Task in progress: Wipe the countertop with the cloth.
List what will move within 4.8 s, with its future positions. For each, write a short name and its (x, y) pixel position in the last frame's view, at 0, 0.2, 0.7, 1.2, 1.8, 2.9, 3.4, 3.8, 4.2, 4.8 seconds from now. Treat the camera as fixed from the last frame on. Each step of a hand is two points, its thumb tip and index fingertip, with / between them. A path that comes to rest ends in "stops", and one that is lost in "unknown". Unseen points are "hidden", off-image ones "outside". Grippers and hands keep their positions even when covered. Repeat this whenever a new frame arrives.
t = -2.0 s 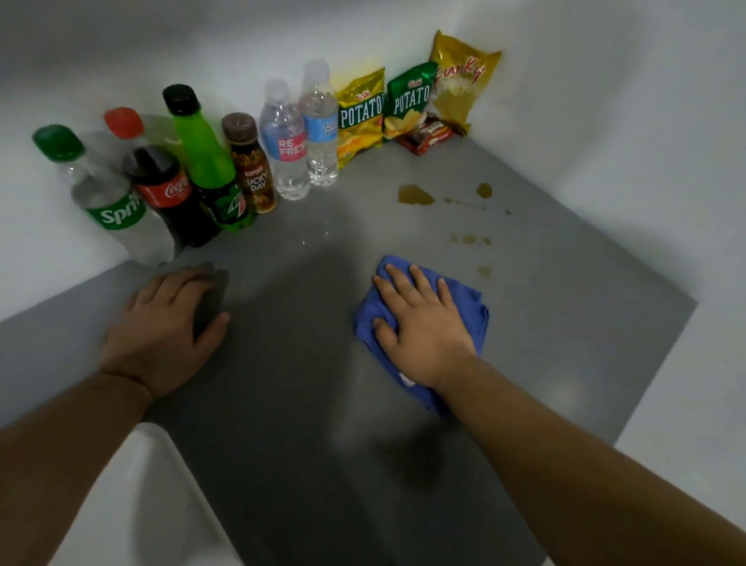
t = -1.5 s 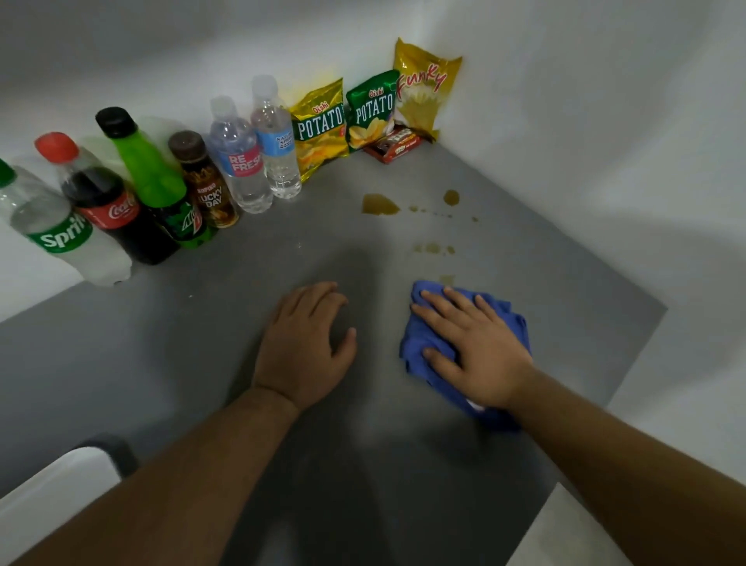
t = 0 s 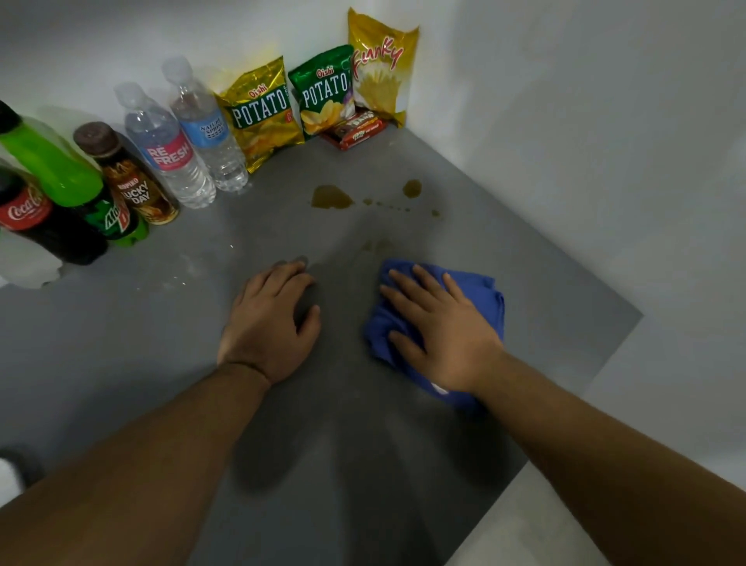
blue cloth: (437, 330) (481, 317) (422, 318) (389, 305) (429, 326) (539, 316) (500, 285) (460, 236) (469, 221) (454, 210)
left hand: (313, 308)/(308, 283) (314, 308)/(309, 283) (312, 308)/(306, 283) (311, 311)/(304, 284) (311, 310)/(304, 284) (408, 282)/(396, 258) (408, 280)/(396, 256) (410, 280)/(399, 255) (362, 265)/(355, 245) (312, 261)/(303, 241)
right hand: (395, 332)/(387, 288) (442, 321)/(432, 279) (385, 324)/(373, 285) (355, 314)/(339, 276) (399, 332)/(381, 294) (496, 311)/(495, 269) (462, 284)/(452, 249) (422, 224)/(424, 193) (432, 211)/(427, 185) (414, 198)/(413, 173)

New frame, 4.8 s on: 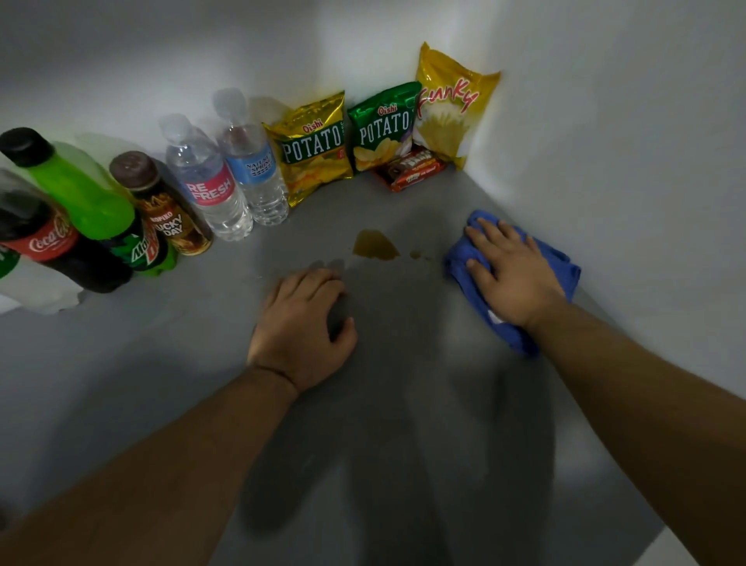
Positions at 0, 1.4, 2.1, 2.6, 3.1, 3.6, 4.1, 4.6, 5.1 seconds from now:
blue cloth: (513, 278) (430, 280) (431, 309) (401, 304) (371, 294) (359, 297) (458, 247) (447, 311) (381, 356)
left hand: (347, 321)/(340, 294) (346, 322)/(335, 294) (332, 321)/(325, 293) (282, 326)/(278, 299) (283, 328)/(277, 299) (280, 327)/(276, 300) (286, 325)/(278, 296) (279, 328)/(275, 302) (89, 394)/(91, 367)
right hand: (469, 258)/(469, 227) (393, 275)/(383, 242) (398, 309)/(384, 277) (366, 305)/(351, 271) (336, 297)/(323, 263) (322, 299)/(312, 263) (417, 231)/(426, 201) (405, 299)/(399, 265) (340, 354)/(338, 309)

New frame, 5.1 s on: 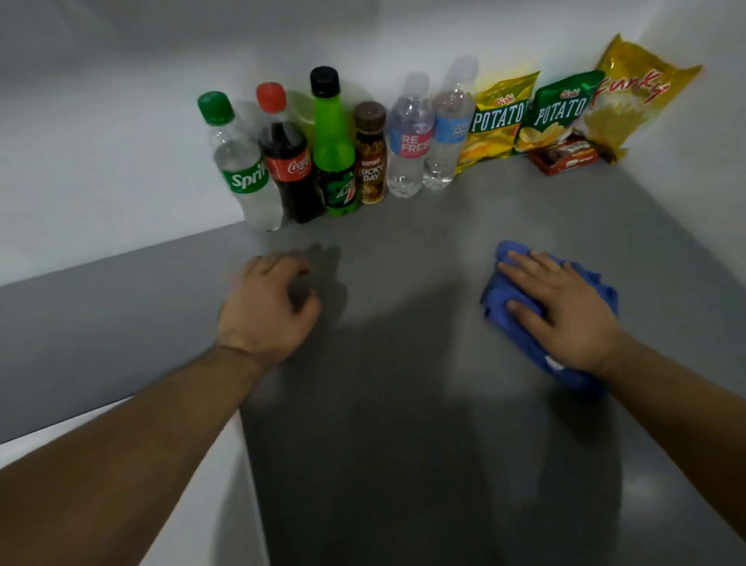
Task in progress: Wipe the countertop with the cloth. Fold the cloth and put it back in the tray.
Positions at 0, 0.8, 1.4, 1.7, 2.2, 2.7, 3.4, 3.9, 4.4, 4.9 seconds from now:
blue cloth: (550, 313) (329, 346) (359, 426) (348, 376) (366, 445) (360, 440) outside (317, 337) (439, 234) (555, 218)
left hand: (312, 295)/(304, 276) (244, 287)/(257, 273) (313, 397)/(302, 370) (295, 319)/(297, 309) (311, 519)/(327, 507) (291, 413)/(297, 379) (267, 458)/(287, 437) (260, 374)/(278, 361) (369, 306)/(386, 292) (415, 302)/(441, 284)
right hand: (513, 304)/(502, 268) (283, 358)/(272, 313) (385, 378)/(367, 340) (407, 320)/(400, 303) (440, 509)/(421, 481) (412, 399)/(378, 383) outside/(356, 537) (287, 358)/(280, 314) (428, 239)/(421, 206) (553, 210)/(545, 182)

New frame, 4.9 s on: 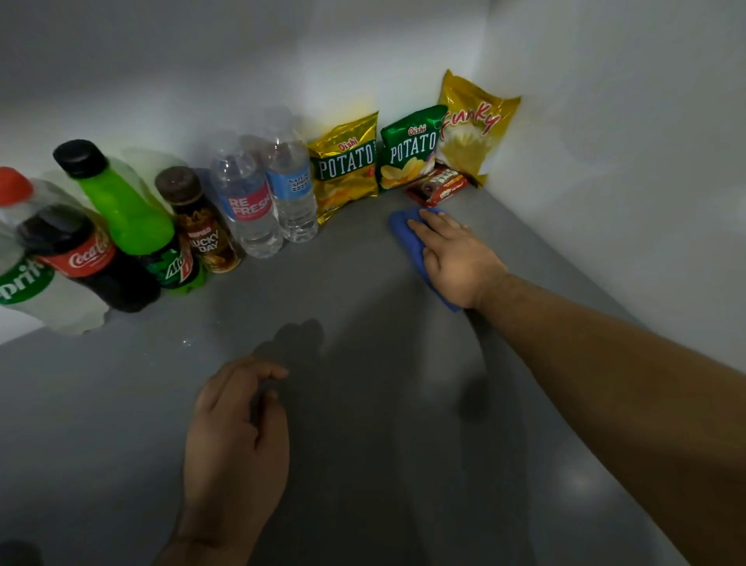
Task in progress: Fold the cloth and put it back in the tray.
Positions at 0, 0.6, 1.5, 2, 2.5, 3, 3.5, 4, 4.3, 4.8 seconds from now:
blue cloth: (429, 254) (486, 243) (666, 416) (663, 492) outside outside outside (269, 517) (274, 433) (184, 367)
left hand: (266, 397)/(286, 375) (277, 412)/(300, 391) (394, 500)/(401, 466) (406, 559)/(403, 512) outside/(372, 548) outside outside (76, 556)/(96, 517) (47, 490)/(67, 457) (74, 423)/(88, 391)
right hand: (425, 248)/(413, 219) (480, 237)/(476, 210) (664, 409)/(668, 368) (663, 501)/(646, 437) outside outside outside (224, 546)/(236, 461) (254, 440)/(253, 380) (179, 392)/(165, 346)

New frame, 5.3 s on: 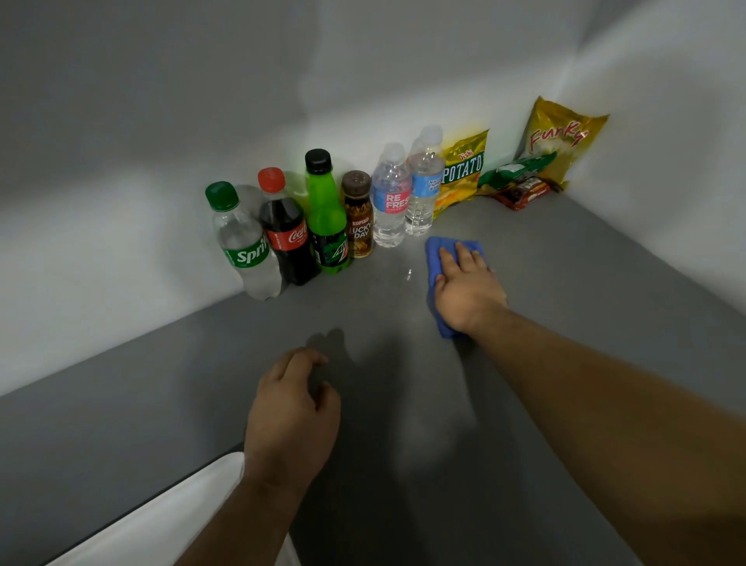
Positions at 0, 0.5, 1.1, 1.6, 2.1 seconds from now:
blue cloth: (457, 282) (473, 343) (547, 465) outside outside
left hand: (324, 384)/(325, 357) (449, 357)/(423, 332) (455, 446)/(456, 447) outside outside
right hand: (440, 274)/(446, 248) (480, 313)/(482, 299) (599, 413)/(574, 399) outside outside

